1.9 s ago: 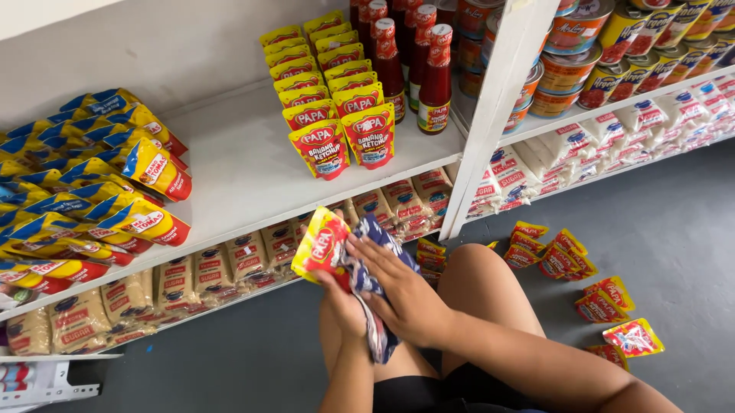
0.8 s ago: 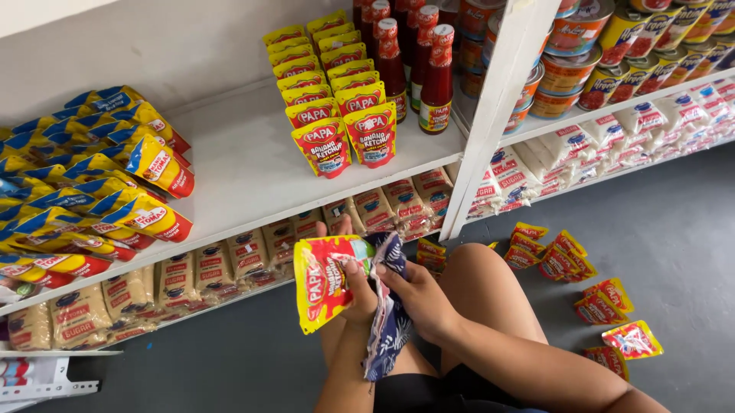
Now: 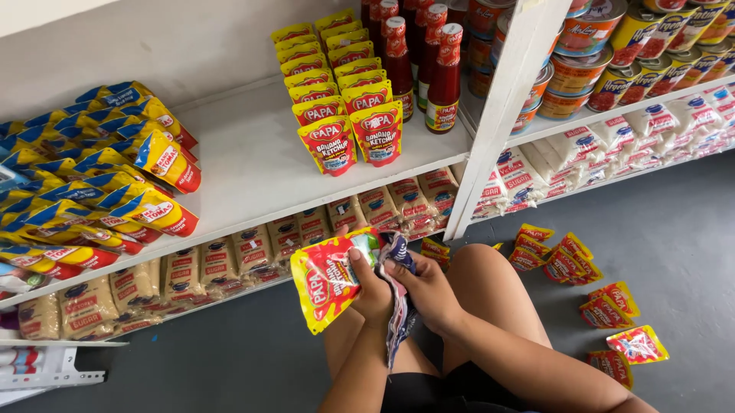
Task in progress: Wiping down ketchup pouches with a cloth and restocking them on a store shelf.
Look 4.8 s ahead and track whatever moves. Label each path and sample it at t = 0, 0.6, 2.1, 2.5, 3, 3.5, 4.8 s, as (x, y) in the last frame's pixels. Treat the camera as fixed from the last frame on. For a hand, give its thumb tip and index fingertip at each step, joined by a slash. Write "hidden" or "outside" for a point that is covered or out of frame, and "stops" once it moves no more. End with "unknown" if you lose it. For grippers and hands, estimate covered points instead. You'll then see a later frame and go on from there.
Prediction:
red and yellow ketchup pouch: (333, 275) (327, 256) (344, 246) (369, 241) (364, 286) (169, 163) (274, 118)
navy cloth with white leaf print: (399, 294) (402, 276) (411, 305) (447, 308) (461, 295) (272, 129) hidden
left hand: (352, 251)/(344, 230) (338, 239)/(342, 217) (312, 255)/(339, 216) (383, 267)/(361, 227) (355, 290)/(348, 265) (148, 161)/(144, 153) (251, 95)/(247, 94)
right hand: (387, 269)/(379, 271) (415, 243)/(405, 250) (424, 305)/(389, 270) (380, 281)/(384, 236) (383, 273)/(375, 258) (176, 123)/(177, 101) (303, 122)/(295, 109)

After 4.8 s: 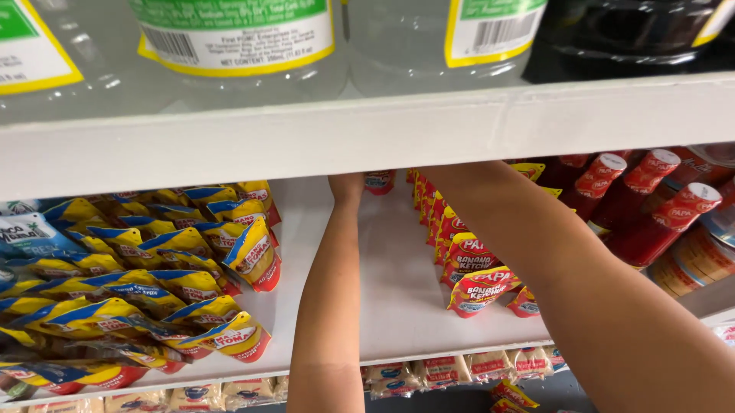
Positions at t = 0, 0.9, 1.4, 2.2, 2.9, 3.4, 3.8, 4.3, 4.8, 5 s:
red and yellow ketchup pouch: (379, 181) (370, 178) (372, 161) (405, 141) stops
navy cloth with white leaf print: hidden hidden hidden (592, 147) outside outside outside outside outside outside
left hand: (358, 149)/(351, 146) (359, 166)/(356, 160) (365, 164)/(354, 155) (373, 177)/(354, 157) outside outside outside outside outside/(511, 408) outside/(496, 401)
right hand: (433, 203)/(425, 184) (473, 257)/(465, 238) (364, 135)/(359, 119) (473, 185)/(467, 171) outside outside outside outside outside outside

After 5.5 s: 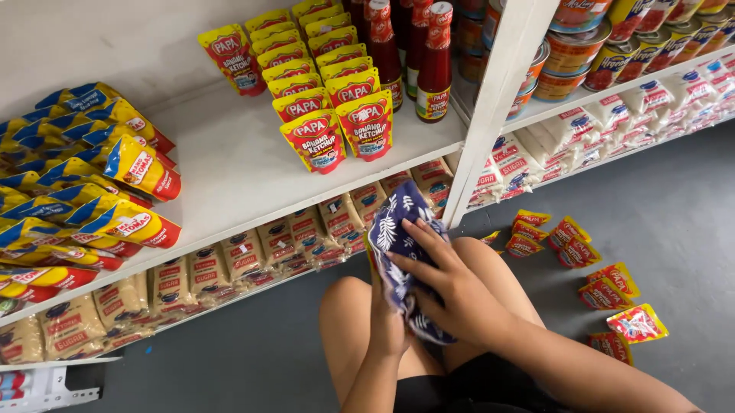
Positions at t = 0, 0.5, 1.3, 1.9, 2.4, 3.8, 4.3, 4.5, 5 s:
navy cloth with white leaf print: (408, 258) (428, 248) (422, 301) (461, 208) (414, 246) (417, 307) (406, 290) (420, 292) (420, 295)
red and yellow ketchup pouch: (379, 275) (398, 318) (393, 268) (400, 275) (413, 287) (396, 266) (377, 252) (376, 255) (367, 260)
left hand: (385, 274)/(390, 248) (375, 268)/(398, 251) (395, 278)/(408, 265) (370, 256)/(408, 237) (374, 261)/(407, 249) (332, 264)/(403, 239) (344, 250)/(398, 232) (336, 261)/(378, 227) (332, 259)/(366, 233)
right hand: (416, 294)/(389, 257) (470, 231)/(462, 227) (447, 289)/(439, 302) (461, 239)/(486, 211) (422, 284)/(396, 246) (434, 353)/(403, 337) (414, 337)/(384, 306) (425, 331)/(399, 302) (421, 328)/(405, 295)

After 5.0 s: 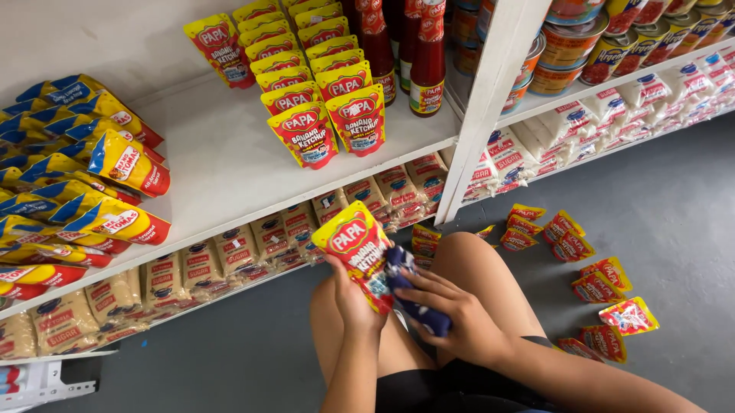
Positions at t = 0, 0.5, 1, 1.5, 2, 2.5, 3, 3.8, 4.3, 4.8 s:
navy cloth with white leaf print: (416, 293) (443, 291) (450, 225) (399, 301) (399, 314) (386, 247) (387, 229) (407, 299) (410, 332) (432, 290)
red and yellow ketchup pouch: (362, 257) (371, 249) (380, 274) (379, 261) (361, 259) (374, 288) (374, 278) (329, 258) (343, 254) (360, 245)
left hand: (327, 256)/(361, 229) (354, 249)/(344, 228) (349, 259)/(381, 232) (330, 259)/(370, 223) (326, 260)/(362, 220) (342, 271)/(368, 241) (332, 271)/(362, 234) (286, 266)/(304, 217) (294, 257)/(324, 211) (313, 254)/(341, 219)
right hand: (417, 326)/(401, 292) (423, 282)/(422, 258) (437, 250)/(441, 223) (418, 338)/(390, 318) (413, 360)/(387, 334) (383, 282)/(374, 257) (386, 266)/(379, 235) (406, 324)/(395, 297) (416, 348)/(402, 328) (412, 278)/(406, 266)

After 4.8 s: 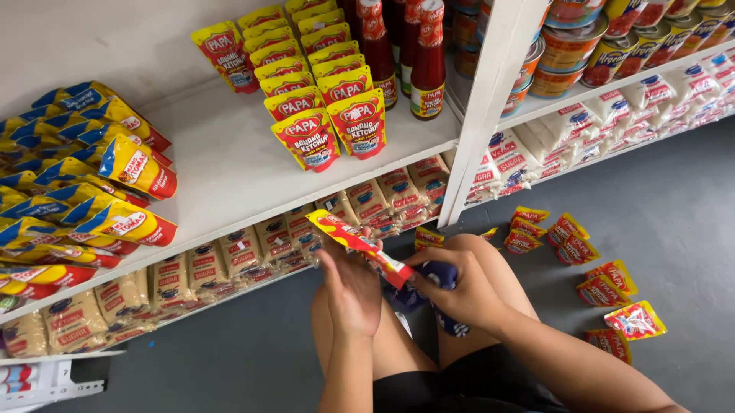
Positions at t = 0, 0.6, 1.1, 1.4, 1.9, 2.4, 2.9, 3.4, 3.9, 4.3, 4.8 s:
navy cloth with white leaf print: (431, 291) (469, 231) (386, 247) (397, 296) (407, 316) (385, 256) (393, 249) (424, 310) (397, 293) (398, 291) (436, 275)
red and yellow ketchup pouch: (361, 247) (358, 259) (369, 265) (375, 244) (362, 249) (376, 287) (366, 274) (338, 261) (331, 260) (330, 257) (347, 255)
left hand: (314, 256)/(342, 222) (320, 248)/(362, 221) (345, 250)/(378, 220) (320, 250)/(373, 214) (340, 238)/(372, 218) (370, 275)/(385, 258) (365, 292)/(374, 253) (316, 260)/(319, 218) (326, 255)/(328, 226) (329, 250)/(329, 222) (336, 249)/(345, 218)
right hand: (411, 280)/(405, 268) (477, 226)/(480, 203) (376, 278)/(367, 210) (401, 328)/(360, 277) (409, 339)/(372, 300) (385, 294)/(368, 258) (383, 280)/(373, 236) (408, 285)/(397, 267) (391, 315)/(384, 290) (395, 313)/(383, 291) (428, 250)/(422, 232)

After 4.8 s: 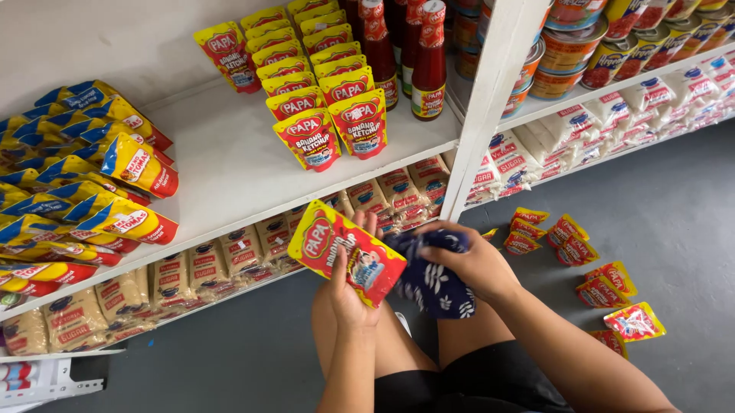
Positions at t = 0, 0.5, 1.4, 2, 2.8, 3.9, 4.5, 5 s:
navy cloth with white leaf print: (435, 273) (420, 276) (393, 247) (391, 237) (405, 276) (455, 297) (379, 279) (379, 244)
red and yellow ketchup pouch: (347, 254) (357, 249) (386, 285) (384, 287) (355, 258) (372, 255) (357, 240) (387, 280)
left hand: (335, 247)/(344, 217) (382, 249)/(327, 227) (353, 257)/(379, 239) (342, 256)/(374, 233) (328, 248)/(351, 219) (382, 245)/(371, 217) (321, 244)/(370, 211) (354, 244)/(379, 219)
right hand: (427, 248)/(421, 231) (405, 287)/(408, 263) (404, 294)/(369, 275) (391, 274)/(366, 253) (402, 298)/(392, 277) (427, 330)/(408, 303) (382, 317)/(354, 272) (385, 283)/(350, 259)

